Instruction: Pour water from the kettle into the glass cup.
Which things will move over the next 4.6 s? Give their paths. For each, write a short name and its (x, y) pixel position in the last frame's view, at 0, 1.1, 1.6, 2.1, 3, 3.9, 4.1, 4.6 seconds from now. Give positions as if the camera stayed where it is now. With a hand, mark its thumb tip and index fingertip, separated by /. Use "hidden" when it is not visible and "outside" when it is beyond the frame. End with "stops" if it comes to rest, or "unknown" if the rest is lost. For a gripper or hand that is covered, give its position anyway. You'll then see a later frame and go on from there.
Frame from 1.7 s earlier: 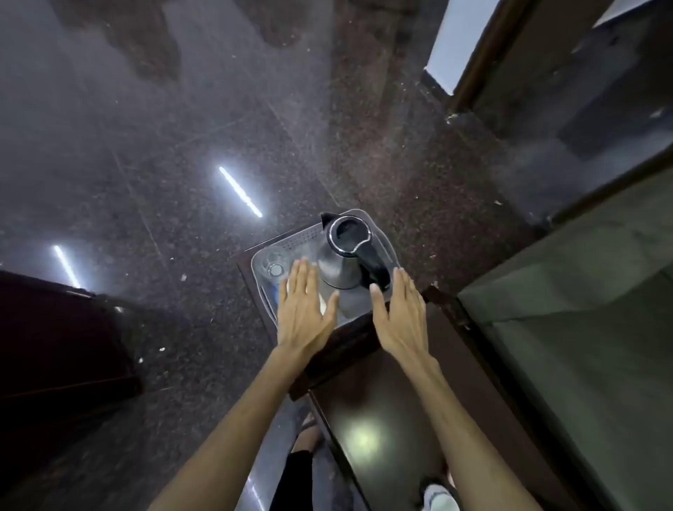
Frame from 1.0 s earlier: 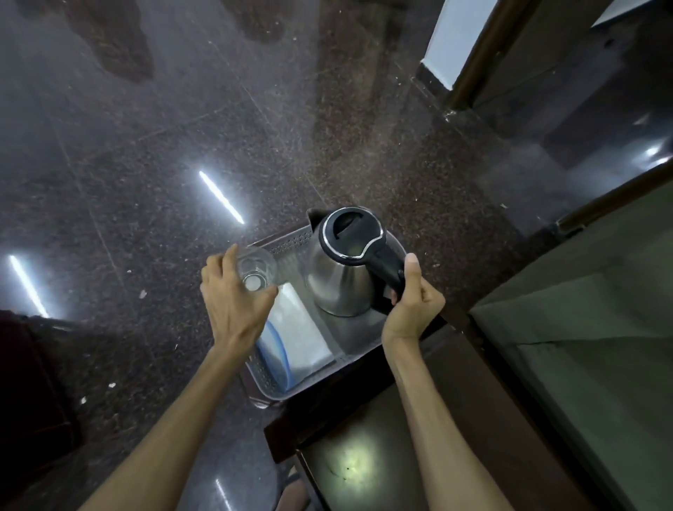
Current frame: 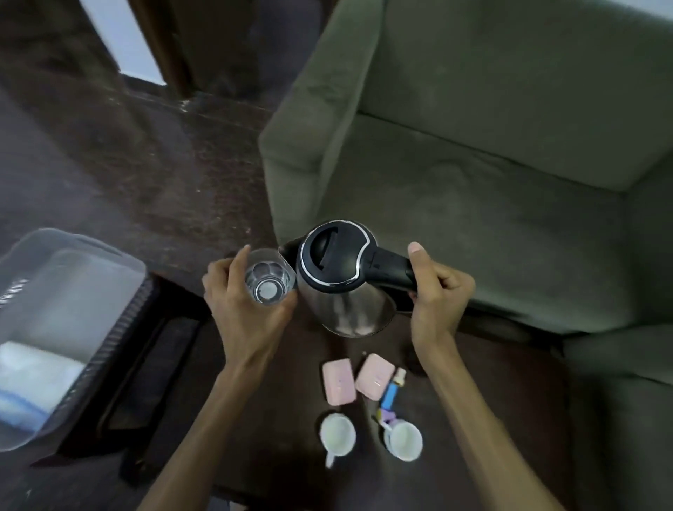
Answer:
steel kettle with black handle: (342, 279) (568, 386) (568, 394) (561, 387) (562, 378) (549, 376) stops
clear drinking glass: (268, 279) (424, 352) (420, 354) (418, 353) (412, 350) (404, 348) stops
left hand: (292, 289)/(259, 252) (442, 370)/(412, 319) (436, 373)/(409, 324) (436, 373)/(409, 325) (435, 372)/(407, 325) (428, 375)/(399, 324) (428, 373)/(399, 324) (431, 365)/(403, 317)
right hand: (410, 244)/(431, 296) (547, 315)/(586, 359) (531, 315)/(584, 361) (527, 313)/(564, 346) (520, 307)/(563, 339) (508, 307)/(551, 341) (508, 308)/(546, 339) (542, 311)/(580, 358)

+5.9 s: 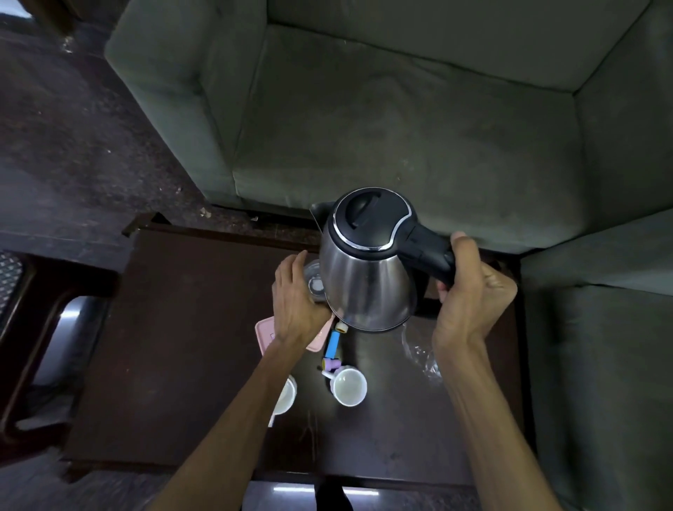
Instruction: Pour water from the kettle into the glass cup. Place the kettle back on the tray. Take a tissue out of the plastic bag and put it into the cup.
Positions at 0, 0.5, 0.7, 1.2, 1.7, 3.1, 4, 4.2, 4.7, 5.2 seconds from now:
steel kettle with black handle: (368, 261) (203, 247) (62, 245) outside outside outside stops
zip plastic bag of tissues: hidden outside outside outside outside outside (238, 353) (245, 355) (244, 347) (249, 339)
left hand: (329, 296)/(307, 256) (115, 270)/(126, 248) outside outside outside outside (245, 367)/(251, 363) (244, 366)/(238, 375) (241, 362)/(234, 369) (231, 355)/(231, 359)
right hand: (458, 233)/(462, 291) (231, 199)/(252, 259) (40, 182)/(92, 250) outside outside outside (263, 367)/(249, 358) (272, 372)/(267, 375) (255, 357)/(262, 361) (256, 352)/(261, 362)

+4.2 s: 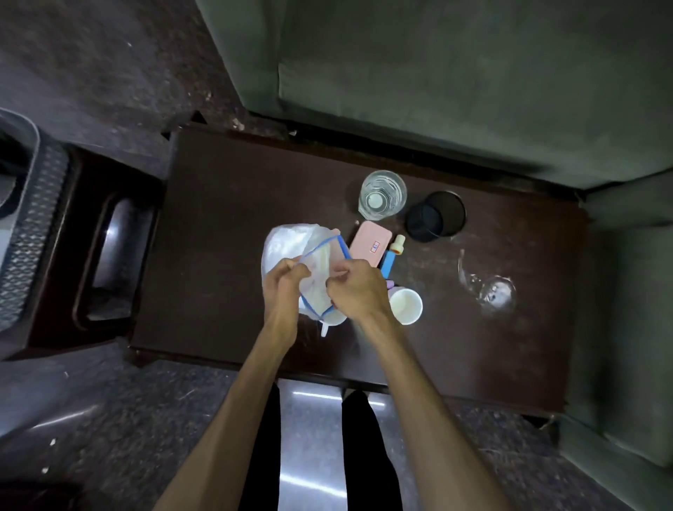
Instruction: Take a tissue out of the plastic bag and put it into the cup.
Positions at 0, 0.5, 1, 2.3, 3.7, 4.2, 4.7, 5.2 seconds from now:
zip plastic bag of tissues: (305, 267) (302, 259) (310, 251) (299, 234) (340, 240) (312, 213) (243, 240) (237, 238)
small white cup: (332, 317) (332, 317) (332, 317) (332, 317) (332, 317) (332, 317) (332, 317) (331, 302)
left hand: (308, 275)/(305, 283) (305, 271)/(300, 277) (295, 263)/(295, 267) (299, 247)/(296, 252) (372, 240)/(368, 244) (317, 222)/(313, 223) (225, 225)/(228, 222) (353, 318)/(339, 303)
right hand: (335, 284)/(330, 286) (315, 269)/(321, 274) (320, 263)/(326, 273) (323, 262)/(329, 230) (412, 236)/(415, 231) (326, 266)/(324, 245) (309, 259)/(316, 253) (381, 324)/(389, 311)

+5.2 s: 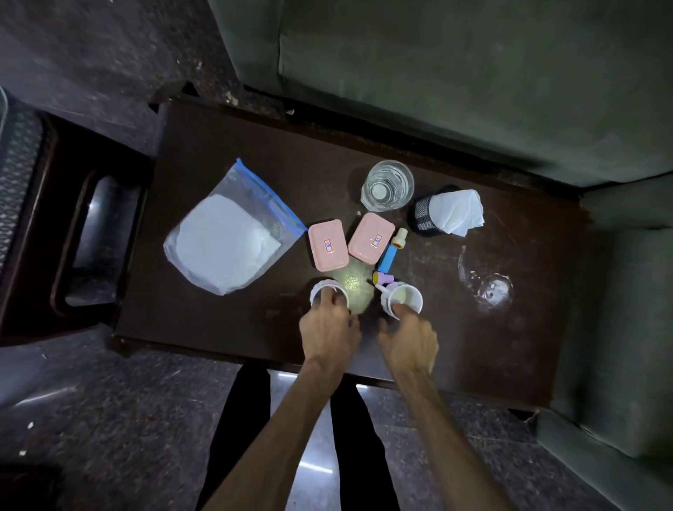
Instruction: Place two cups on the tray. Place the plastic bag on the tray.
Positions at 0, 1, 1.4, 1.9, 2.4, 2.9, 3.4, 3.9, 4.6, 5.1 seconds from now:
zip plastic bag of tissues: (233, 230) (233, 230) (233, 230) (233, 230) (236, 228) (204, 224) (103, 216) (83, 209) outside outside
small white cup: (329, 296) outside outside outside stops
small white cup: (403, 300) outside outside outside stops
left hand: (353, 313)/(338, 297) outside outside outside (202, 214)/(188, 191) (166, 214)/(171, 205) (41, 179)/(13, 179) outside outside outside
right hand: (381, 320)/(389, 307) outside outside (46, 223)/(44, 219) (255, 251)/(281, 249) (227, 232)/(228, 221) (157, 199)/(135, 200) (60, 207)/(47, 184) outside outside

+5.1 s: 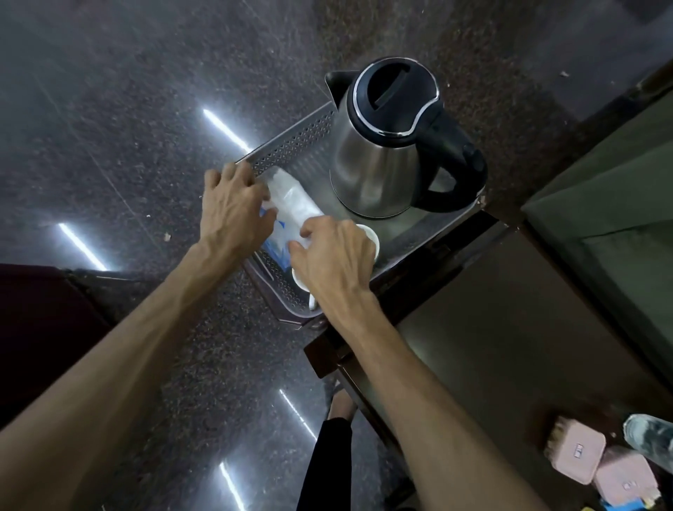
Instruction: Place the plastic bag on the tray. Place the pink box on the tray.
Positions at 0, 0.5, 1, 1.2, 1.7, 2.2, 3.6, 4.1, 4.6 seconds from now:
zip plastic bag of tissues: (287, 213) (287, 204) (284, 196) stops
pink box: (576, 450) (576, 450) (576, 450) (576, 450) (576, 450) (580, 451) (269, 177) (281, 196) (260, 195)
pink box: (626, 476) (626, 476) (626, 476) (626, 476) (626, 476) (624, 478) (302, 217) (303, 215) (305, 226)
left hand: (268, 212)/(258, 195) (292, 240)/(260, 198) (366, 231)/(358, 218) (449, 289)/(450, 282) (632, 485)/(641, 481) (605, 501)/(583, 441) (271, 217)/(267, 161) (289, 226)/(292, 189) (468, 340)/(480, 330)
right hand: (295, 235)/(304, 227) (285, 253)/(294, 245) (395, 233)/(384, 228) (466, 292)/(454, 283) (634, 487)/(625, 472) (619, 510)/(669, 490) (268, 240)/(317, 200) (306, 234)/(340, 203) (490, 351)/(495, 336)

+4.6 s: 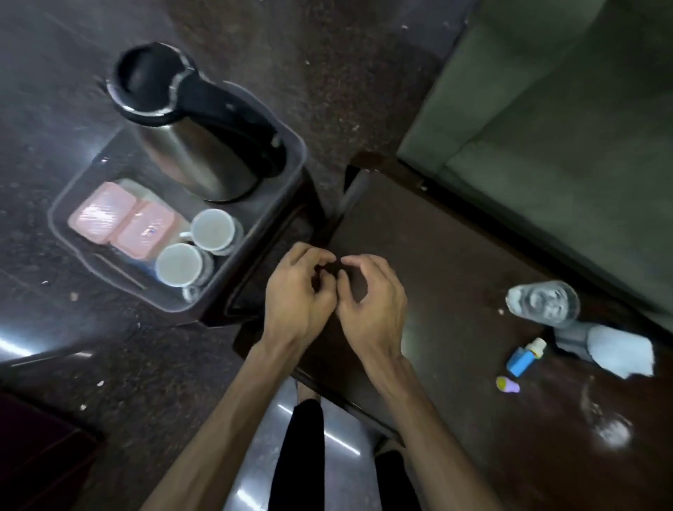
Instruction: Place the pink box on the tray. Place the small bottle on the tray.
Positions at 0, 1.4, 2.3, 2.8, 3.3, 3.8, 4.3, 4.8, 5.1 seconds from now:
small bottle with cream cap: (536, 348) (548, 352) (491, 333) (294, 230) (171, 193) (184, 199) stops
small bottle with purple cap: (508, 385) hidden (508, 360) (319, 240) (194, 199) (197, 208) stops
small blue rectangular item: (520, 361) (520, 361) (520, 361) (520, 361) (520, 361) (520, 361) (520, 361) (520, 362) (460, 328)
left hand: (326, 274)/(333, 262) (556, 368)/(548, 350) (508, 351)/(507, 335) (303, 239)/(292, 225) (154, 188)/(146, 185) (273, 238)/(268, 228) (493, 346)/(491, 336) (520, 374)/(512, 363) (458, 338)/(450, 320)
right hand: (344, 276)/(346, 261) (535, 406)/(545, 408) (524, 360)/(517, 366) (318, 236)/(317, 239) (168, 193)/(179, 197) (292, 229)/(293, 222) (499, 347)/(498, 337) (518, 366)/(527, 363) (453, 341)/(457, 333)

